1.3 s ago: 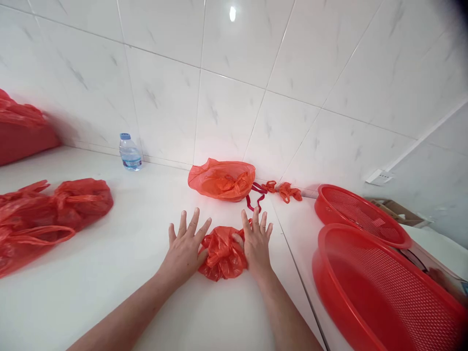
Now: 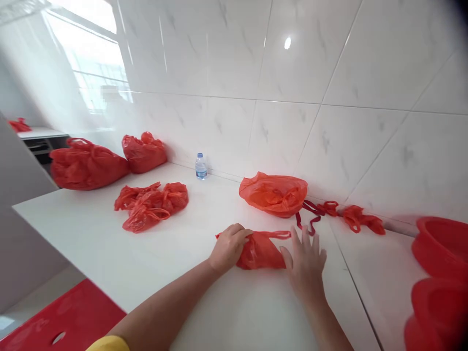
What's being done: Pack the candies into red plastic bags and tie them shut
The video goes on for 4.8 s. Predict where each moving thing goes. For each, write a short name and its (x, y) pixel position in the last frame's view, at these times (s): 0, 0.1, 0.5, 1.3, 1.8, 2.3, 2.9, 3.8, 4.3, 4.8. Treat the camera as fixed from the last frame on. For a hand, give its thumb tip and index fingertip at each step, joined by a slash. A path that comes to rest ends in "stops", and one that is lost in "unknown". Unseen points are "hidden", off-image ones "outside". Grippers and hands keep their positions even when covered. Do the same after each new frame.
small tied red plastic bag: (256, 252) (247, 240) (178, 180) (168, 194) (168, 194) (168, 194) (168, 194) hidden hidden hidden
left hand: (245, 237)/(254, 234) (234, 225)/(243, 221) (163, 174)/(163, 167) (268, 225)/(269, 223) (277, 248)/(282, 251) (274, 248)/(280, 256) (268, 246)/(271, 255) (266, 241)/(264, 246) (259, 227)/(254, 236) (258, 229)/(257, 235)
right hand: (284, 245)/(293, 228) (285, 245)/(295, 228) (281, 245)/(292, 229) (291, 246)/(287, 238) (301, 240)/(293, 239) (297, 241)/(289, 240) (294, 242)/(287, 240) (300, 245)/(296, 246) (360, 287)/(354, 285) (385, 325)/(389, 302)

